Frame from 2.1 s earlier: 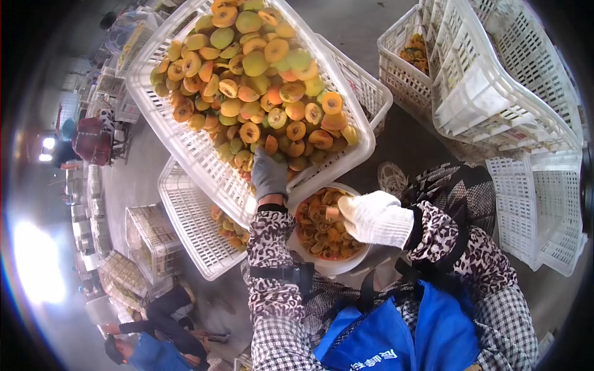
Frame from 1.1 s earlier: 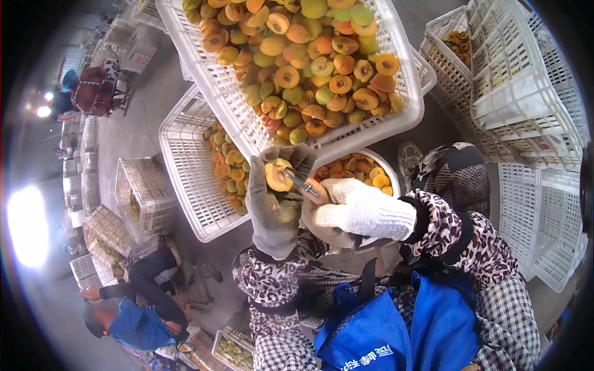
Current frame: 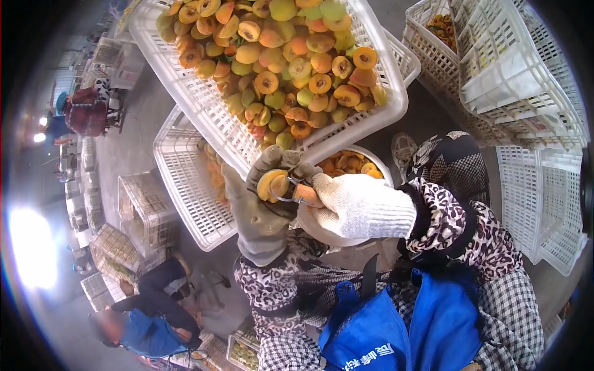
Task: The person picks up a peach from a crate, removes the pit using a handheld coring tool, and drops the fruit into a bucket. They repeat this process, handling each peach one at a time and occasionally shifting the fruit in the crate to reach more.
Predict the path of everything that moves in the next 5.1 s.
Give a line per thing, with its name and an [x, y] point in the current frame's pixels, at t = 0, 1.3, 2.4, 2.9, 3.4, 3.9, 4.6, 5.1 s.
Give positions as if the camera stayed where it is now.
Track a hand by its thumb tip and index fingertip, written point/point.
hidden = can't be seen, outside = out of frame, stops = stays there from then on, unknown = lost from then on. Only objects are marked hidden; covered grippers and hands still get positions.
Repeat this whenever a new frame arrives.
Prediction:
coring tool with wooden handle: [298, 193] [328, 232] [330, 131] [305, 174] [310, 176] [311, 184] [308, 194] [308, 206]
yellow peach half: [273, 185] [256, 202] hidden hidden hidden hidden hidden hidden
yellow-green peach half: hidden hidden [308, 162] [279, 169] [292, 169] [289, 169] [292, 180] [286, 192]
left hand: [224, 170]/[278, 148] [265, 187]/[265, 176] [292, 143]/[313, 133] [258, 158]/[275, 143] [291, 158]/[294, 151] [256, 154]/[288, 146] [265, 155]/[289, 158] [261, 158]/[285, 172]
right hand: [318, 209]/[323, 195] [352, 246]/[338, 236] [326, 168]/[320, 160] [321, 198]/[325, 178] [332, 196]/[336, 185] [325, 211]/[324, 207] [325, 220]/[328, 224] [326, 235]/[323, 237]

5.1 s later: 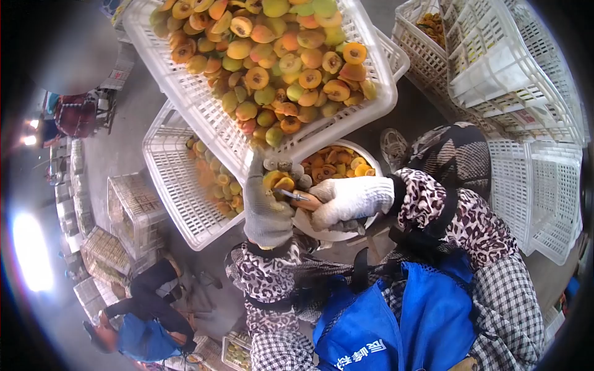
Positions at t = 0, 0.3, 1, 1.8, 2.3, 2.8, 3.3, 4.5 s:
coring tool with wooden handle: [300, 198] [342, 193] [341, 154] [295, 182] [299, 182] [318, 213] [371, 169] [284, 185]
yellow-green peach half: [278, 184] [176, 188] hidden hidden hidden hidden hidden hidden
yellow-orange peach half: hidden hidden [261, 125] [274, 171] [286, 169] [231, 177] hidden hidden
orange peach half: hidden hidden hidden hidden hidden hidden [289, 101] [264, 180]
left hand: [252, 151]/[276, 164] [176, 170]/[167, 176] [256, 120]/[261, 110] [243, 150]/[274, 145] [265, 139]/[284, 148] [234, 158]/[226, 150] [289, 108]/[290, 96] [225, 154]/[263, 157]
right hand: [319, 226]/[316, 229] [354, 203]/[357, 190] [356, 172]/[360, 158] [308, 203]/[308, 197] [309, 198]/[316, 194] [334, 226]/[335, 219] [378, 199]/[382, 177] [305, 203]/[303, 184]

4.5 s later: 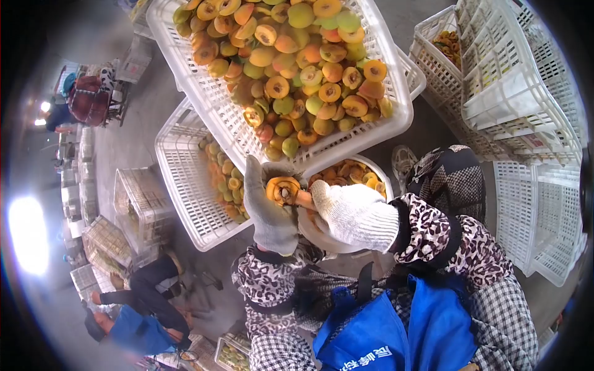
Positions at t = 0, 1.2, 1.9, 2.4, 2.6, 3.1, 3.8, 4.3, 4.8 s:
coring tool with wooden handle: [300, 197] [309, 207] [362, 204] [380, 188] [366, 198] [307, 187] [293, 191] [305, 203] [309, 212]
orange peach half: [282, 191] [294, 190] hidden hidden hidden hidden hidden hidden hidden
large orange peach half: hidden hidden hidden hidden hidden [256, 167] [273, 185] [286, 191] [291, 192]
left hand: [246, 163]/[283, 168] [284, 157]/[297, 175] [194, 165]/[206, 160] [262, 112]/[254, 100] [266, 123]/[260, 116] [228, 161]/[246, 140] [242, 167]/[272, 160] [258, 169]/[294, 165] [278, 165]/[300, 171]
right hand: [319, 215]/[318, 197] [319, 238]/[321, 240] [367, 211]/[369, 204] [382, 195]/[385, 181] [369, 209]/[369, 192] [310, 209]/[313, 184] [302, 213]/[308, 199] [316, 219]/[309, 211] [322, 237]/[316, 240]

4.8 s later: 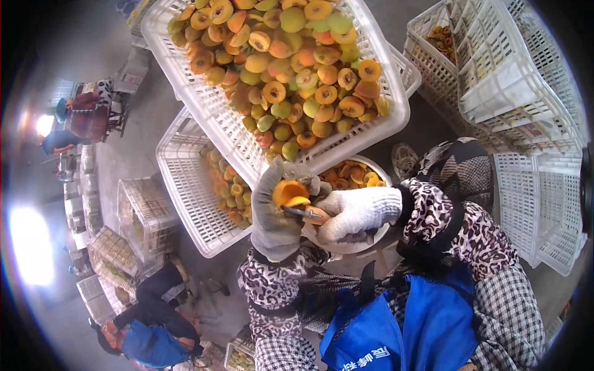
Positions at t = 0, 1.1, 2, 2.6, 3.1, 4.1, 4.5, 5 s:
coring tool with wooden handle: [310, 214] [356, 147] [298, 192] [303, 206] [306, 200] [357, 207] [354, 198] [349, 183]
green peach half: hidden [312, 129] [277, 189] [282, 197] [290, 191] [186, 179] hidden hidden
left hand: [277, 169]/[299, 174] [319, 144]/[303, 117] [285, 183]/[275, 166] [267, 177]/[284, 176] [258, 172]/[290, 169] [198, 168]/[184, 164] [329, 134]/[308, 118] [284, 137]/[291, 123]
right hand: [324, 238]/[319, 241] [363, 175]/[366, 172] [312, 209]/[320, 190] [314, 222]/[320, 213] [318, 219]/[322, 210] [362, 220]/[368, 212] [384, 207]/[387, 203] [354, 209]/[347, 198]

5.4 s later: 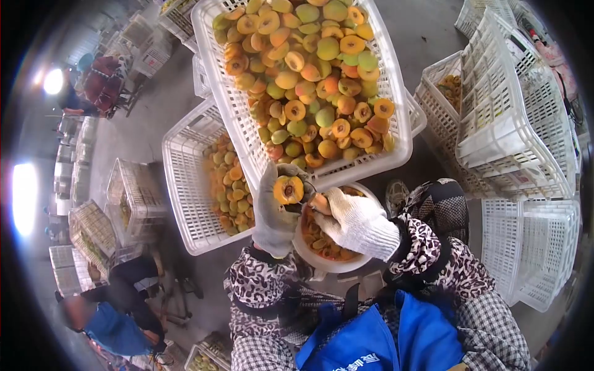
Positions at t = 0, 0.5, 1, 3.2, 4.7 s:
coring tool with wooden handle: [316, 200] [306, 207] [316, 213] hidden [318, 204]
yellow-orange peach half: [288, 190] [291, 202] [303, 204] hidden hidden
left hand: [269, 165]/[295, 168] [309, 199]/[296, 181] [308, 185]/[312, 185] [314, 153]/[310, 143] [293, 166]/[316, 176]
right hand: [319, 219]/[328, 202] [321, 222]/[325, 208] [322, 232]/[330, 220] [373, 237]/[375, 226] [325, 224]/[326, 217]

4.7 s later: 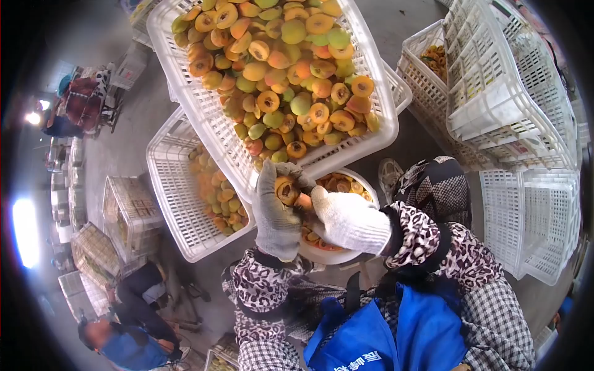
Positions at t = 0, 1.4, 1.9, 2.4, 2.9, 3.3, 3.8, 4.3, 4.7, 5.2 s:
coring tool with wooden handle: [301, 199] [357, 200] [324, 180] [299, 197] [308, 192] [309, 192] [316, 212] [359, 215] [354, 204] [325, 182]
deep orange peach half: [297, 149] [296, 147] [305, 166] [286, 186] [293, 182] [299, 182] [301, 193] hidden hidden hidden
left hand: [264, 165]/[292, 172] [300, 149]/[287, 138] [276, 153]/[301, 143] [253, 169]/[290, 166] [264, 164]/[289, 166] [273, 163]/[300, 165] [277, 163]/[306, 173] [281, 186]/[278, 179] [289, 153]/[273, 154] [287, 165]/[300, 143]
right hand: [311, 220]/[312, 211] [357, 209]/[363, 193] [328, 204]/[337, 187] [315, 214]/[319, 201] [317, 216]/[321, 201] [319, 218]/[326, 199] [327, 234]/[323, 237] [364, 229]/[368, 220] [362, 207]/[362, 201] [333, 202]/[343, 189]

